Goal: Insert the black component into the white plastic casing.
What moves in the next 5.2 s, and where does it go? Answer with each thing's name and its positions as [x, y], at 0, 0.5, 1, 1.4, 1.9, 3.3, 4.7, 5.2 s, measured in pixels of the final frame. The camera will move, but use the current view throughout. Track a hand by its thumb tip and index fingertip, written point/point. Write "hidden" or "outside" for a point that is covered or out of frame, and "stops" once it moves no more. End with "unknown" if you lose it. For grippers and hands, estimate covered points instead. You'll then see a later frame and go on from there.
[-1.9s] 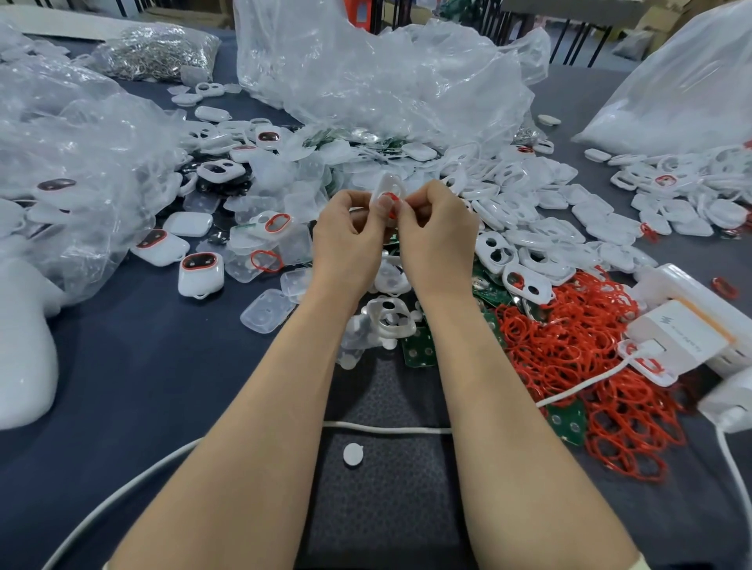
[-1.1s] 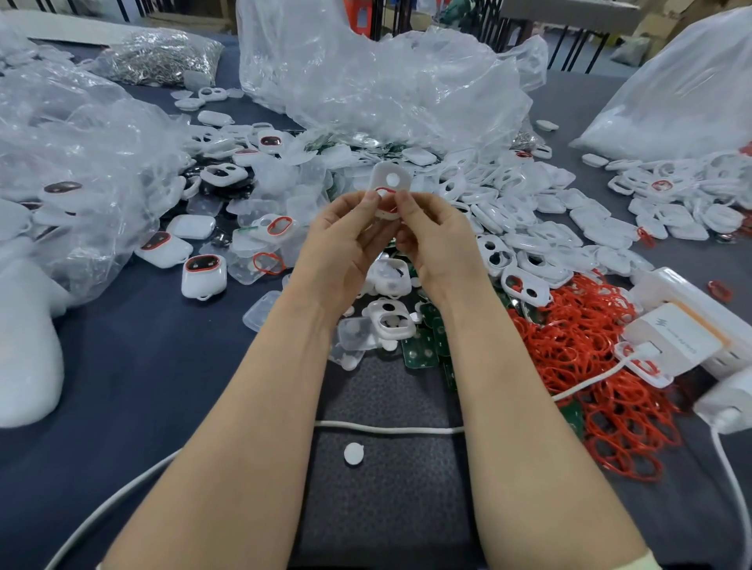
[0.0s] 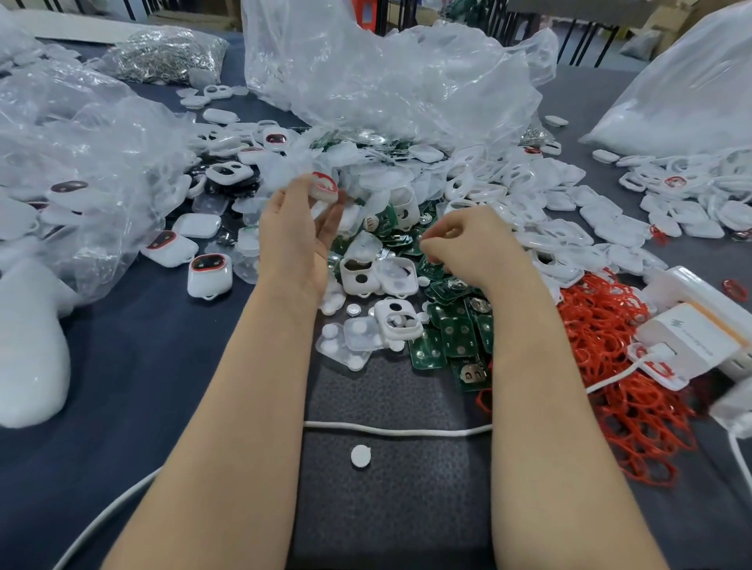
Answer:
white plastic casing: [320, 192] [246, 171] [151, 162] [301, 155] [373, 186] [398, 205] [401, 221] [402, 220]
red rubber ring: [323, 183] [252, 174] [170, 170] [275, 184] [387, 198] hidden hidden hidden
black oval component: hidden hidden hidden [377, 159] [402, 189] [395, 196] [401, 211] [403, 205]
left hand: [326, 191]/[319, 185] [230, 141]/[250, 156] [165, 163]/[144, 154] [303, 161]/[303, 163] [374, 195]/[364, 192] [394, 204]/[387, 202] [395, 200]/[399, 211] [393, 194]/[402, 201]
right hand: [425, 241]/[416, 242] [311, 213]/[309, 214] [234, 228]/[227, 223] [381, 165]/[372, 154] [404, 197]/[403, 193] [411, 187]/[411, 191] [408, 202]/[414, 204] [409, 200]/[409, 197]

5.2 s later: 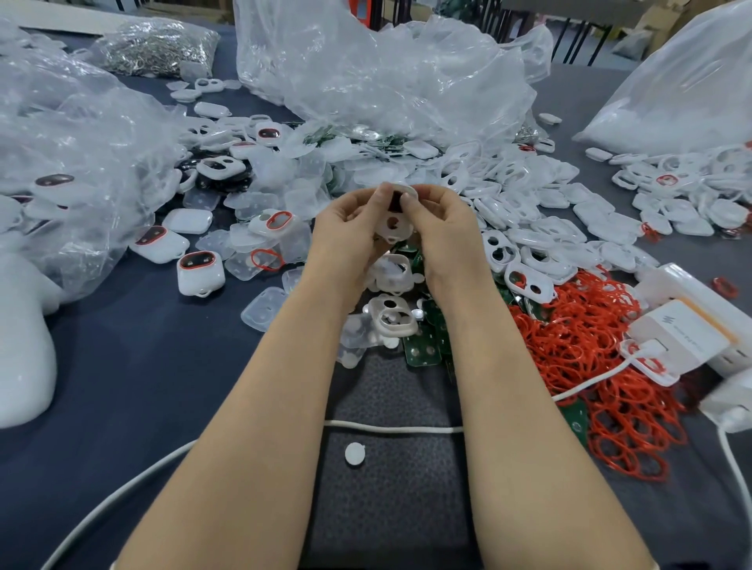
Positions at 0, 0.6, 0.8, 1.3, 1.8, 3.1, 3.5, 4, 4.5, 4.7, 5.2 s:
white plastic casing: [396, 216] [387, 217] [385, 218] [387, 208] [398, 201] [395, 216] [398, 209] [415, 208] [400, 205] [403, 213] [401, 217]
red rubber ring: hidden hidden hidden hidden hidden hidden hidden [415, 196] [400, 191] [404, 198] [401, 203]
black oval component: [397, 201] [392, 203] [390, 205] [394, 200] [398, 193] [395, 209] [397, 202] [415, 196] [400, 191] [404, 198] [401, 204]
left hand: [387, 189]/[396, 197] [380, 192]/[385, 194] [370, 190]/[381, 193] [377, 193]/[378, 188] [398, 196]/[395, 192] [386, 205]/[394, 207] [387, 210]/[398, 198] [392, 208]/[407, 180] [385, 193]/[388, 189] [390, 197]/[389, 196] [392, 203]/[391, 200]
right hand: [403, 196]/[403, 192] [387, 199]/[384, 169] [386, 203]/[379, 192] [404, 189]/[409, 187] [406, 185]/[414, 185] [401, 205]/[403, 201] [402, 203]/[410, 195] [427, 199]/[425, 191] [416, 193]/[412, 183] [415, 198]/[411, 189] [402, 210]/[399, 193]

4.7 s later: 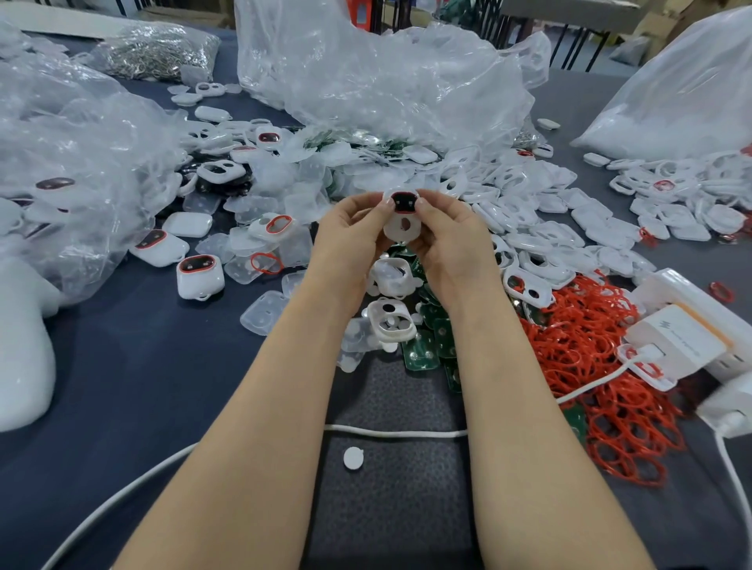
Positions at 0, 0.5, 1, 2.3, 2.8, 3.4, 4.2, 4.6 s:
red rubber ring: [403, 202] [400, 208] [388, 211] [400, 202] [397, 207] [395, 212] [406, 203] [411, 201]
black oval component: [403, 202] [400, 209] [388, 211] [400, 202] [397, 207] [395, 212] [406, 203] [411, 201]
left hand: [390, 201]/[389, 200] [391, 207]/[390, 205] [387, 207]/[381, 206] [389, 196]/[389, 199] [387, 201]/[391, 196] [383, 204]/[391, 198] [400, 211]/[403, 197] [396, 199]/[400, 190]
right hand: [414, 203]/[411, 194] [402, 214]/[398, 198] [404, 209]/[392, 206] [405, 202]/[405, 200] [404, 205]/[401, 197] [399, 211]/[395, 203] [414, 199]/[406, 201] [419, 195]/[412, 203]

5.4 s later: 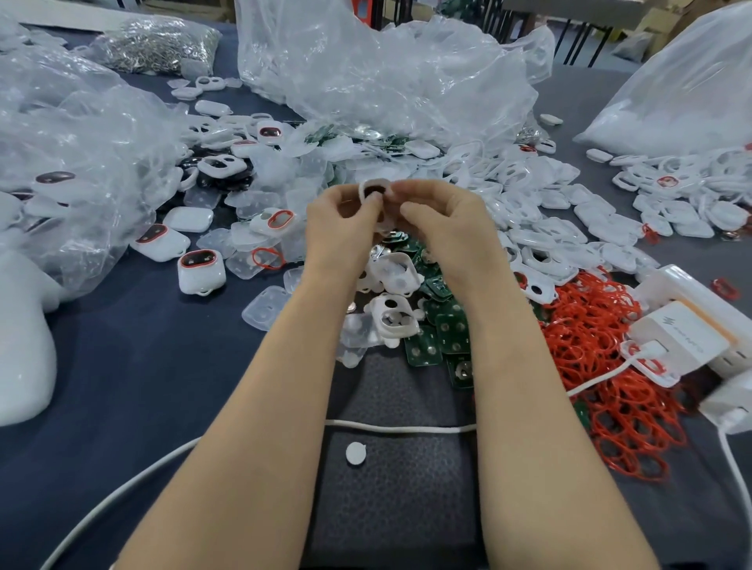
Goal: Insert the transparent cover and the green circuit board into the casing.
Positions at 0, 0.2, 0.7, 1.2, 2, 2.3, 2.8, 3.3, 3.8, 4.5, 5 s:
white plastic casing: [377, 202] [327, 190] [319, 188] [336, 192] [387, 208] [386, 207] [385, 203] [391, 198] [396, 196] [336, 169] [301, 167]
black oval component: [375, 192] [323, 181] [313, 176] [331, 184] [378, 201] [380, 198] [383, 194] [391, 188] [395, 185] [331, 162] [295, 160]
small white round button: hidden [349, 307] [349, 307] [350, 307] [426, 200] [425, 200] [400, 201] [396, 208] hidden hidden hidden
transparent plastic cover: [294, 280] [294, 280] [294, 280] [294, 280] [294, 280] [294, 280] [294, 280] [294, 280] [294, 280] [318, 272] [335, 267]
left hand: [373, 194]/[374, 191] [325, 181]/[319, 177] [318, 178]/[312, 176] [337, 179]/[335, 181] [379, 206]/[379, 203] [380, 203]/[380, 198] [371, 199]/[383, 194] [380, 193]/[386, 187] [383, 195]/[391, 187] [341, 177]/[334, 165] [311, 173]/[313, 165]
right hand: [405, 207]/[389, 190] [370, 260]/[384, 243] [353, 264]/[359, 257] [358, 295]/[357, 290] [424, 206]/[426, 185] [421, 204]/[422, 194] [403, 199]/[405, 195] [402, 203]/[399, 200] [405, 201]/[421, 198] [376, 188]/[381, 194] [324, 276]/[328, 251]

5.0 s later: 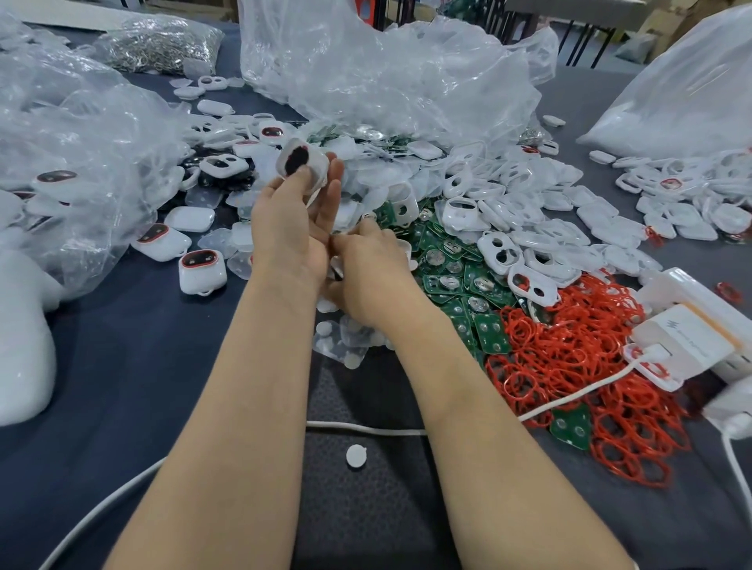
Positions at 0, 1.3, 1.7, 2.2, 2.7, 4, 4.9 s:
white plastic casing: [302, 167] [328, 183] [372, 203] [374, 201] [380, 198] [403, 221] [408, 220]
black oval component: [296, 160] [325, 176] [371, 195] [373, 192] [379, 190] [403, 210] [407, 209]
transparent plastic cover: [336, 268] [412, 199] [423, 192] [427, 192] [426, 195] hidden hidden
left hand: [313, 173]/[314, 165] [338, 181]/[328, 177] [375, 212]/[364, 193] [372, 200]/[368, 193] [380, 210]/[378, 189] [402, 228]/[404, 216] [411, 225]/[407, 213]
right hand: [325, 276]/[329, 252] [426, 197]/[433, 184] [430, 199]/[432, 184] [445, 192]/[446, 188] [445, 198]/[448, 185] [408, 207]/[391, 214] [413, 206]/[402, 222]

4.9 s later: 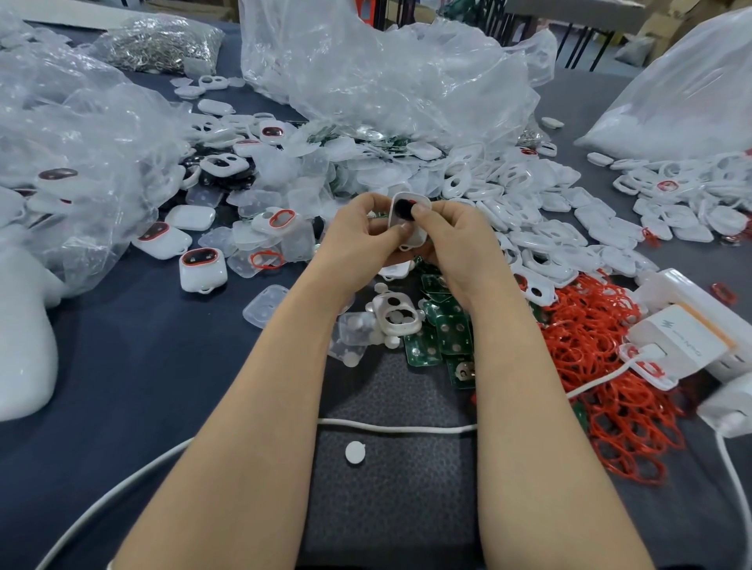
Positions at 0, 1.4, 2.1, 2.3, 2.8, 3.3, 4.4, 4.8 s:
white plastic casing: [408, 220] [402, 222] [405, 218] [408, 216] [404, 213] [403, 210] [382, 202] [375, 200]
black oval component: [407, 209] [399, 213] [403, 209] [408, 207] [404, 204] [405, 200] [380, 193] [373, 192]
left hand: [411, 225]/[406, 213] [391, 212]/[391, 213] [399, 211]/[405, 208] [407, 230]/[411, 206] [400, 224]/[407, 202] [401, 218]/[402, 209] [374, 205]/[376, 200] [368, 204]/[369, 198]
right hand: [412, 206]/[402, 222] [404, 206]/[402, 225] [412, 199]/[405, 217] [416, 199]/[406, 217] [413, 196]/[408, 211] [413, 193]/[408, 209] [428, 186]/[430, 184] [424, 208]/[434, 192]

